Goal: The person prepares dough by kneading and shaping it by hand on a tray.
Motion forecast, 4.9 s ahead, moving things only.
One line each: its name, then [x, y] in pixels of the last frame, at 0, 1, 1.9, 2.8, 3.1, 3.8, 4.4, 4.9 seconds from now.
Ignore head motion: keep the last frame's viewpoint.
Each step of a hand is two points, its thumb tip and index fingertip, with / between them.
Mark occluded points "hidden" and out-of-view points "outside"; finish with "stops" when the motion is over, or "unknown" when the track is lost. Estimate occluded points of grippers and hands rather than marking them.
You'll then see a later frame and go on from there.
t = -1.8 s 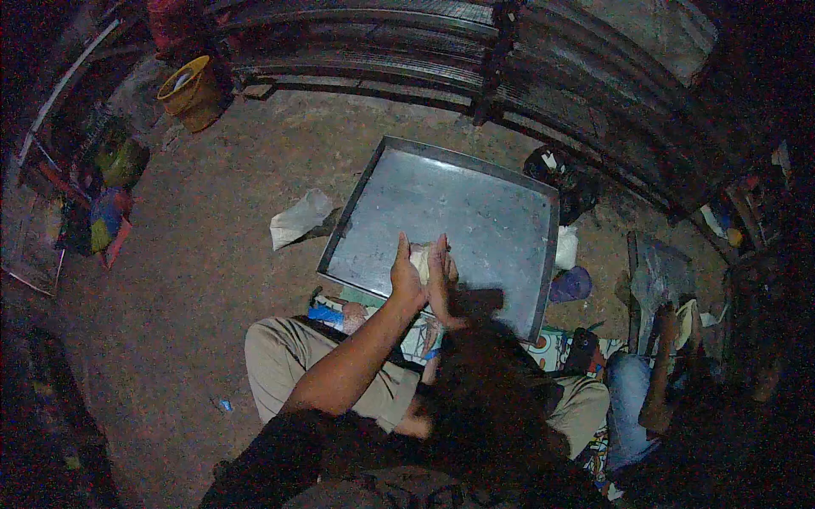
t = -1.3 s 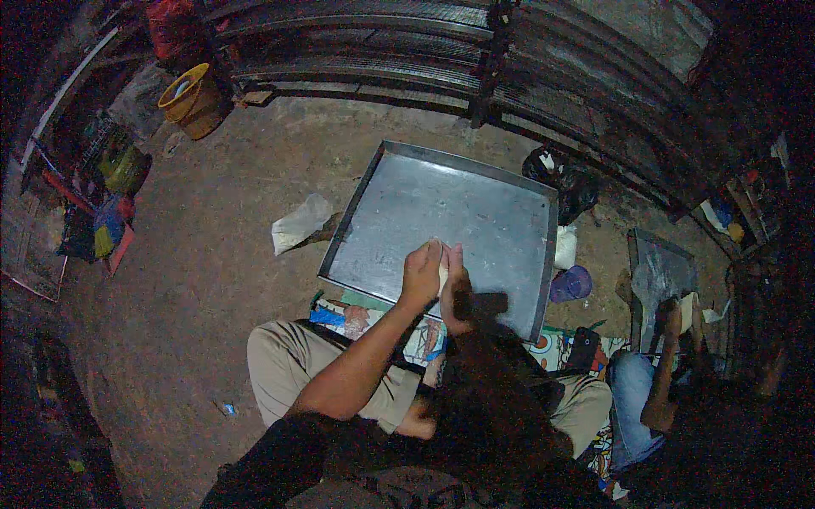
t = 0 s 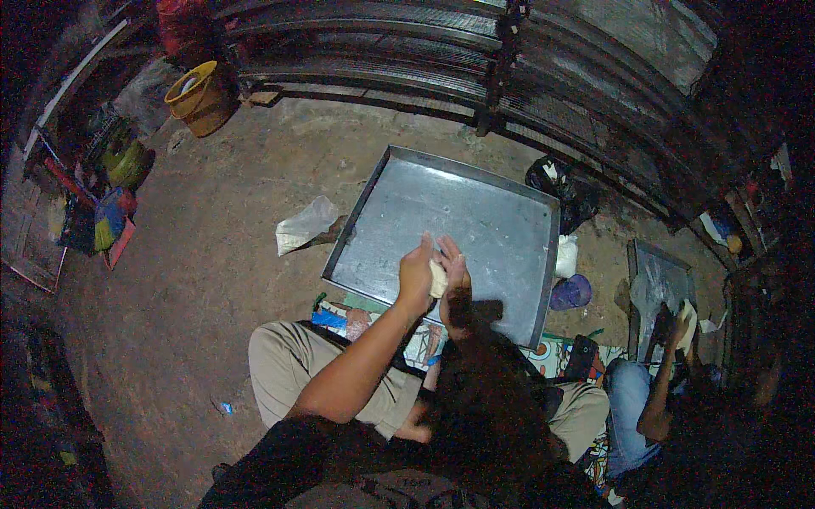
pale dough ball: [438, 279] [433, 260] [468, 267] [446, 274] [477, 270] [446, 265] [466, 263] [480, 265]
left hand: [426, 236]/[442, 255] [430, 241]/[436, 246] [475, 272]/[469, 246] [440, 250]/[448, 262] [477, 287]/[468, 251] [438, 254]/[451, 257] [467, 267]/[460, 236] [479, 284]/[470, 256]
right hand: [460, 257]/[447, 241] [479, 239]/[460, 246] [468, 246]/[463, 257] [477, 252]/[448, 262] [484, 252]/[466, 257] [466, 247]/[465, 235] [481, 249]/[460, 253] [496, 242]/[474, 249]

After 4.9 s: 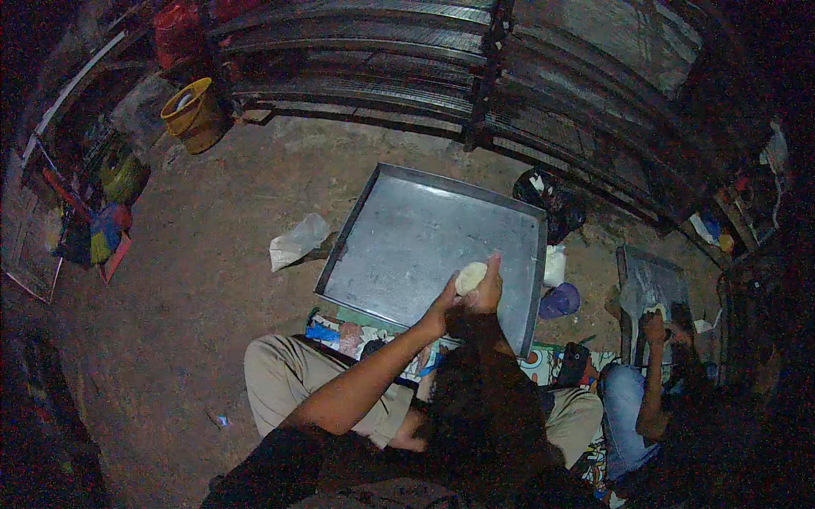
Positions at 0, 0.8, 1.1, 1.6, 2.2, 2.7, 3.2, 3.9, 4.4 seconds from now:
pale dough ball: [470, 277] [443, 269] [459, 265] [435, 266] [445, 282] [459, 270] [442, 273] [454, 286] [432, 282]
left hand: [469, 296]/[459, 270] [421, 248]/[450, 260] [449, 260]/[465, 268] [430, 258]/[440, 261] [434, 260]/[442, 274] [452, 289]/[445, 253] [449, 285]/[444, 270] [456, 293]/[448, 291] [448, 281]/[442, 270]
right hand: [485, 255]/[464, 262] [432, 274]/[431, 285] [460, 265]/[456, 277] [431, 287]/[446, 286] [433, 297]/[450, 277] [449, 276]/[456, 278] [445, 272]/[447, 280] [454, 275]/[464, 283] [451, 291]/[452, 282]

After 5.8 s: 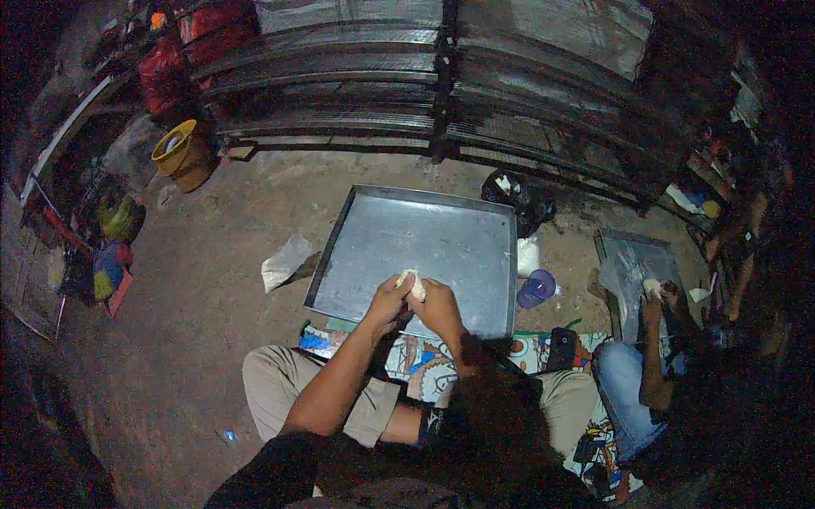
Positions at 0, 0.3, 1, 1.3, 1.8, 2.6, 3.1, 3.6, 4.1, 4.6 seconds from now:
pale dough ball: [411, 284] [403, 284] [427, 276] [415, 285] [401, 286] [397, 281] [420, 288] [407, 286] [418, 299] [426, 305]
left hand: [409, 275]/[418, 283] [395, 271]/[406, 278] [422, 290]/[423, 263] [431, 308]/[422, 265] [388, 264]/[409, 273] [399, 270]/[406, 273] [431, 297]/[432, 270] [414, 275]/[419, 278] [409, 268]/[427, 286] [401, 271]/[439, 274]
right hand: [409, 294]/[419, 291] [398, 295]/[413, 296] [435, 277]/[427, 285] [422, 279]/[406, 282] [398, 294]/[397, 288] [413, 281]/[406, 291] [421, 283]/[416, 286] [431, 272]/[412, 284] [440, 269]/[417, 266] [433, 268]/[425, 284]

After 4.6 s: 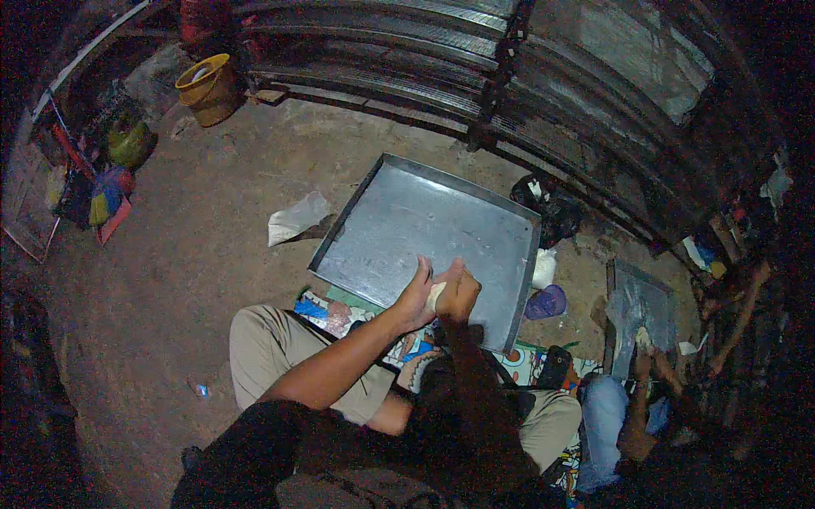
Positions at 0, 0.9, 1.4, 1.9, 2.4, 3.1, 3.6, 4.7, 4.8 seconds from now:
pale dough ball: [437, 295] [427, 282] [467, 285] [405, 265] [424, 283] [444, 282] [443, 277] [414, 280] [417, 281]
left hand: [421, 255]/[456, 266] [419, 248]/[432, 268] [397, 237]/[448, 239] [397, 240]/[415, 255] [431, 259]/[437, 260] [406, 247]/[409, 258] [433, 262]/[432, 263] [411, 242]/[419, 263] [418, 241]/[427, 263]
right hand: [453, 259]/[440, 272] [455, 260]/[431, 252] [491, 245]/[468, 273] [410, 275]/[419, 244] [452, 257]/[440, 255] [446, 279]/[444, 274] [446, 263]/[443, 262] [453, 251]/[453, 242] [455, 256]/[441, 252]

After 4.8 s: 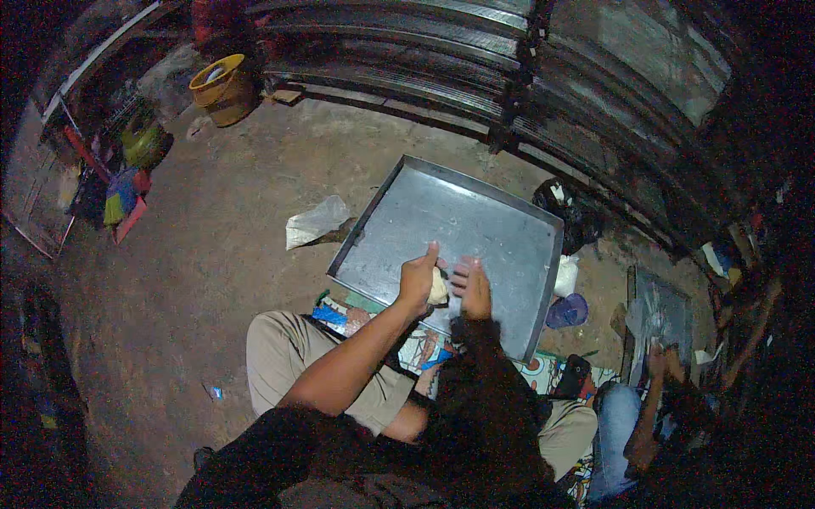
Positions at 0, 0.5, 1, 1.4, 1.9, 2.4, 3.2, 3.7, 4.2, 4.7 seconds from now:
pale dough ball: [437, 288] [466, 295] [472, 288] [457, 275] [482, 292] [463, 273] [448, 279] [459, 290] [456, 282] [469, 286]
left hand: [438, 246]/[447, 269] [460, 273]/[467, 261] [476, 289]/[479, 277] [459, 266]/[468, 273] [486, 301]/[492, 300] [459, 269]/[458, 272] [438, 253]/[455, 267] [446, 259]/[467, 273] [448, 254]/[453, 249] [448, 256]/[457, 242]
right hand: [476, 262]/[461, 258] [493, 262]/[463, 271] [501, 263]/[487, 262] [459, 270]/[466, 259] [510, 260]/[498, 275] [468, 261]/[463, 273] [471, 262]/[446, 282] [471, 265]/[488, 246] [465, 268]/[443, 261] [483, 255]/[470, 265]

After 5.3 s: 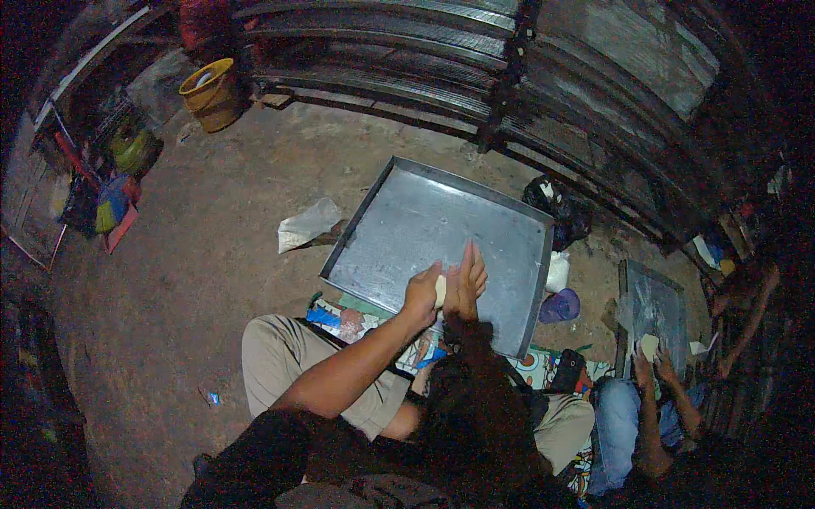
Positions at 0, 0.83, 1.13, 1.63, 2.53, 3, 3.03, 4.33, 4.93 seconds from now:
pale dough ball: [441, 290] [478, 293] [458, 288] [425, 274] [442, 290] [431, 286] [436, 286] [455, 271] [471, 275]
left hand: [434, 261]/[444, 273] [493, 314]/[485, 256] [472, 302]/[471, 261] [421, 240]/[427, 263] [431, 262]/[453, 268] [425, 246]/[427, 273] [430, 249]/[434, 275] [460, 268]/[463, 259] [450, 262]/[463, 253]
right hand: [451, 266]/[473, 245] [515, 256]/[488, 269] [492, 262]/[461, 260] [441, 281]/[442, 267] [453, 266]/[463, 249] [458, 262]/[443, 258] [460, 265]/[442, 261] [478, 259]/[452, 260] [475, 262]/[466, 259]

